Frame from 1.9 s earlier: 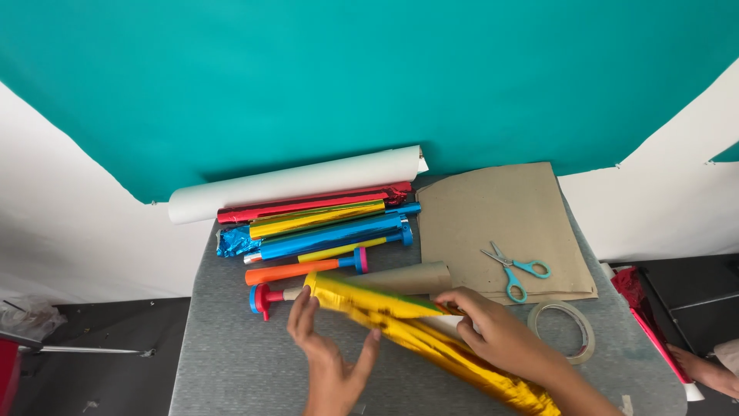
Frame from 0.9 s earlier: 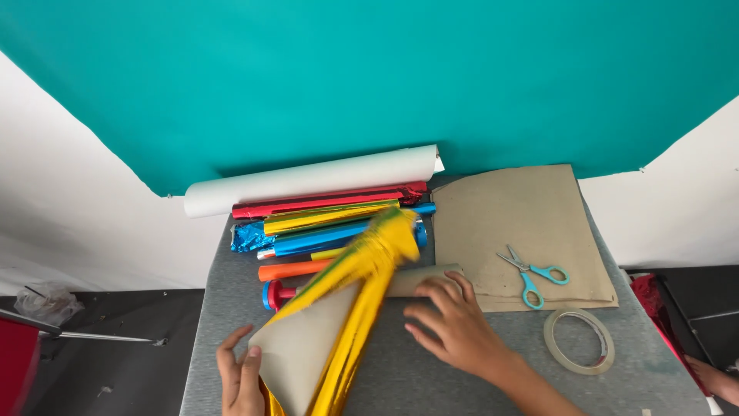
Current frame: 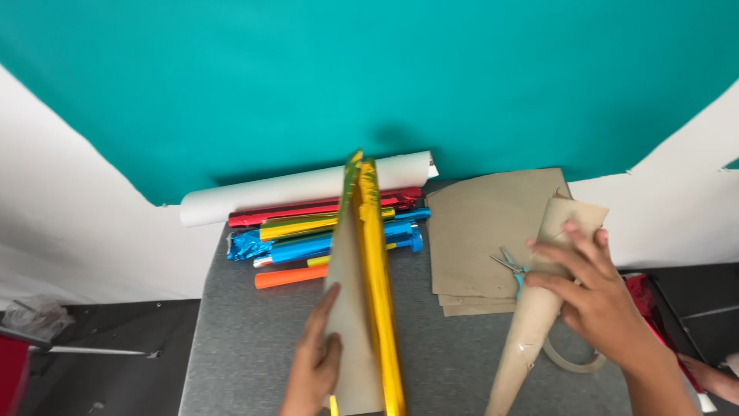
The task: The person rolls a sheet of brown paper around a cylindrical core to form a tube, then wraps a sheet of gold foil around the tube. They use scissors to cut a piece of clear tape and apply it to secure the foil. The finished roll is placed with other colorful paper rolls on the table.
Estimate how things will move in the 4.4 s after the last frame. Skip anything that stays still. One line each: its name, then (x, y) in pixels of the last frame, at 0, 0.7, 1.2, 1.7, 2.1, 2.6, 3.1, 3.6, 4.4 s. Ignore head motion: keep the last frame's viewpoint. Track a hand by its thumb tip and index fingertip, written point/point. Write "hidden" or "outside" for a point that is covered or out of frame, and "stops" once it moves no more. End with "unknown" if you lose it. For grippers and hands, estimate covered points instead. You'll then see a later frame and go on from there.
gold foil sheet with white backing: (363, 289) (448, 287) (464, 321) (434, 309) (420, 305) (417, 292) (389, 290) (391, 280) (388, 255)
brown paper cone horn with red and blue mouthpiece: (531, 324) (413, 312) (404, 306) (363, 317) (347, 322) (352, 311) (415, 308) (440, 301) (372, 284)
left hand: (333, 339)/(334, 292) (414, 332)/(401, 304) (416, 341)/(400, 316) (360, 335)/(353, 314) (343, 327)/(337, 309) (352, 315)/(347, 306) (358, 349)/(372, 317) (357, 336)/(325, 266) (406, 339)/(397, 318)
right hand: (564, 286)/(530, 281) (418, 307)/(406, 287) (491, 348)/(518, 340) (543, 297)/(541, 283) (506, 295)/(489, 271) outside/(412, 400) outside/(438, 381) (439, 394)/(452, 365) (429, 384)/(427, 347)

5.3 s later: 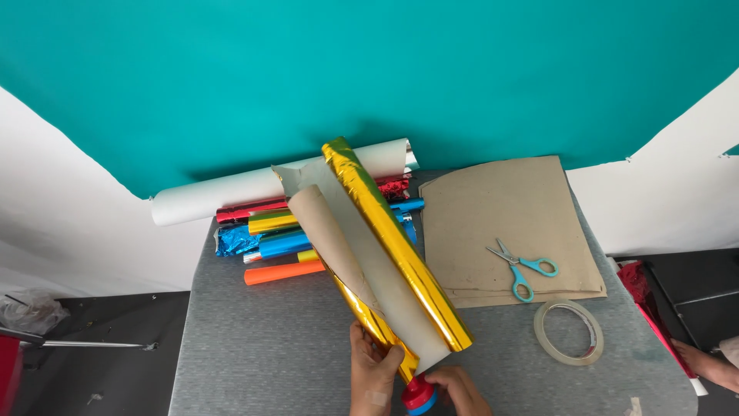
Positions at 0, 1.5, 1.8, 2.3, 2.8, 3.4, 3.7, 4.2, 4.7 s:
gold foil sheet with white backing: (375, 257) (369, 267) (364, 252) (394, 255) (392, 253) (392, 246) (385, 247) (388, 246) (394, 244)
brown paper cone horn with red and blue mouthpiece: (352, 283) (349, 299) (350, 284) (366, 282) (364, 282) (367, 281) (361, 281) (364, 283) (369, 279)
left hand: (400, 344)/(379, 320) (404, 344)/(385, 319) (401, 333)/(382, 305) (395, 340)/(384, 300) (397, 334)/(385, 304) (409, 332)/(385, 302) (404, 329)/(383, 305) (407, 328)/(388, 310) (411, 321)/(389, 301)
right hand: (412, 397)/(420, 380) (413, 388)/(418, 351) (407, 377)/(407, 354) (459, 322)/(477, 284) (452, 358)/(455, 344) (402, 395)/(412, 363) (397, 406)/(407, 358) (404, 403)/(409, 364) (416, 401)/(414, 357)

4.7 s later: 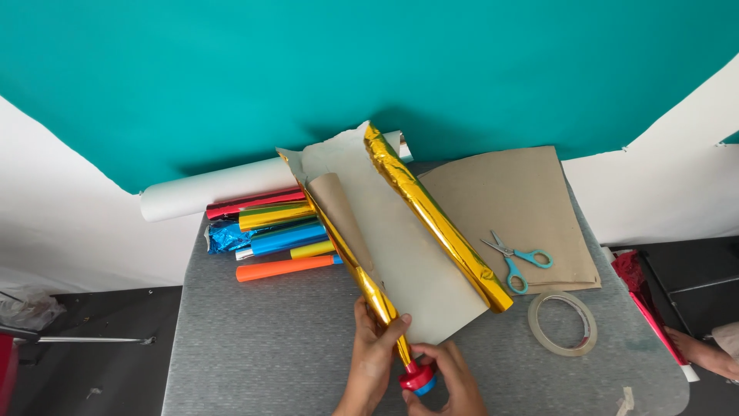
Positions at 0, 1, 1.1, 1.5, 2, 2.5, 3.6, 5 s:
gold foil sheet with white backing: (387, 237) (379, 241) (380, 243) (378, 242) (380, 235) (326, 195) (316, 214) (367, 192)
brown paper cone horn with red and blue mouthpiece: (363, 273) (366, 272) (367, 273) (364, 273) (374, 266) (337, 228) (336, 241) (358, 227)
left hand: (405, 314)/(383, 294) (407, 332)/(390, 306) (410, 333)/(392, 304) (410, 335)/(398, 317) (426, 325)/(402, 306) (398, 266)/(379, 245) (390, 265)/(380, 251) (388, 274)/(378, 271)
right hand: (411, 393)/(408, 349) (417, 368)/(414, 355) (416, 365)/(413, 357) (414, 372)/(421, 362) (427, 362)/(435, 355) (407, 303)/(416, 286) (405, 294)/(408, 276) (503, 247)/(532, 239)

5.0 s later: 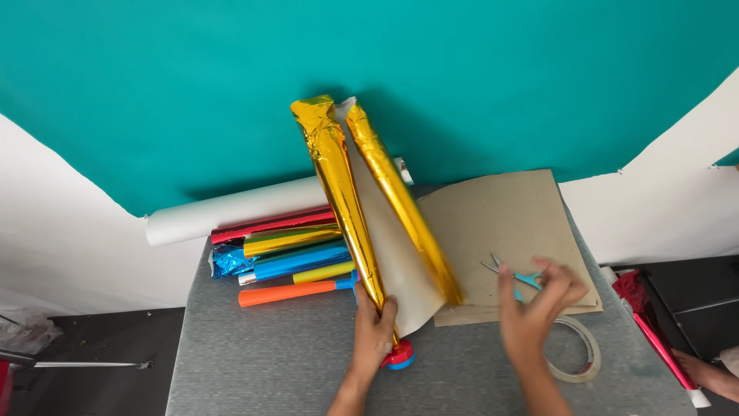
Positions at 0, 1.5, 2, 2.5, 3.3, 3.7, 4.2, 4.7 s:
gold foil sheet with white backing: (369, 214) (355, 215) (389, 222) (377, 225) (394, 227) (374, 230) (325, 185) (343, 176)
brown paper cone horn with red and blue mouthpiece: (360, 248) (357, 250) (370, 253) (368, 259) (376, 256) (377, 258) (330, 225) (347, 216)
left hand: (390, 296)/(380, 293) (403, 299)/(399, 290) (404, 301)/(398, 290) (393, 303)/(384, 276) (401, 299)/(393, 294) (401, 299)/(387, 287) (389, 271)/(365, 244) (391, 264)/(384, 254)
right hand: (503, 269)/(531, 262) (402, 337)/(409, 321) (483, 264)/(533, 276) (578, 257)/(591, 250) (481, 294)/(479, 315) (423, 355)/(423, 316) (392, 312)/(401, 291) (398, 294)/(399, 287)

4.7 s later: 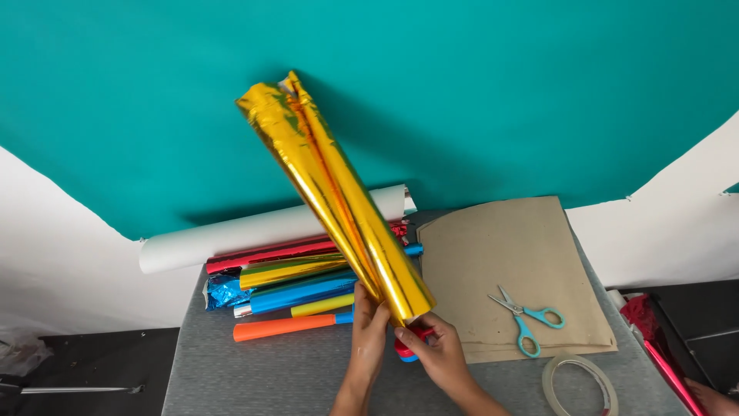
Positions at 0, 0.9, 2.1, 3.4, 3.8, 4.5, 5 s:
gold foil sheet with white backing: (343, 205) (292, 213) (304, 255) (382, 385) (393, 364) (388, 325) (408, 391)
brown paper cone horn with red and blue mouthpiece: (346, 246) (311, 252) (328, 280) (397, 408) outside (377, 414) outside
left hand: (391, 298)/(385, 288) (382, 298)/(363, 274) (378, 300)/(358, 273) outside/(436, 375) outside outside/(402, 393) outside/(439, 399)
right hand: (399, 330)/(400, 321) (395, 340)/(422, 304) (403, 330)/(412, 322) (445, 281)/(448, 283) (459, 244)/(457, 236) (529, 273)/(551, 235) (468, 410)/(464, 402)

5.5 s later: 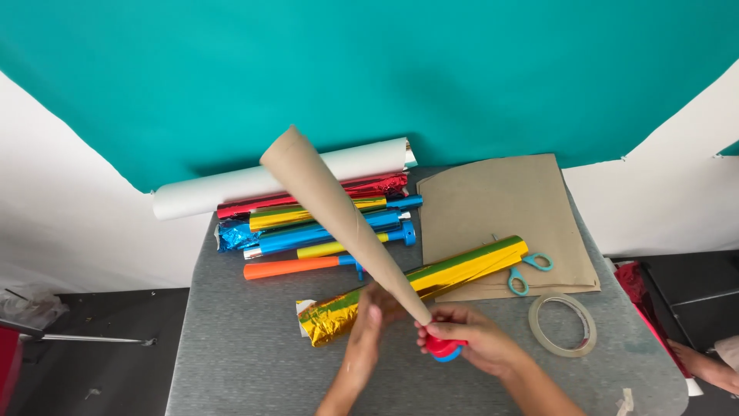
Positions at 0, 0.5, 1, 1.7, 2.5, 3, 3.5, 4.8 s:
brown paper cone horn with red and blue mouthpiece: (358, 237) (396, 241) (393, 239) (428, 247) (430, 260) (379, 202) (370, 197) (387, 199)
left hand: (375, 310)/(389, 282) (383, 269)/(407, 269) (395, 262)/(402, 254) (422, 281)/(429, 290) (397, 271)/(430, 266) (367, 210)/(356, 186) (359, 198)/(340, 183) (381, 191)/(360, 182)
right hand: (427, 329)/(419, 327) (417, 325)/(400, 325) (417, 314)/(418, 301) (425, 226)/(414, 201) (493, 157)/(473, 146) (482, 181)/(477, 180) (489, 189)/(478, 175) (408, 213)/(422, 191)

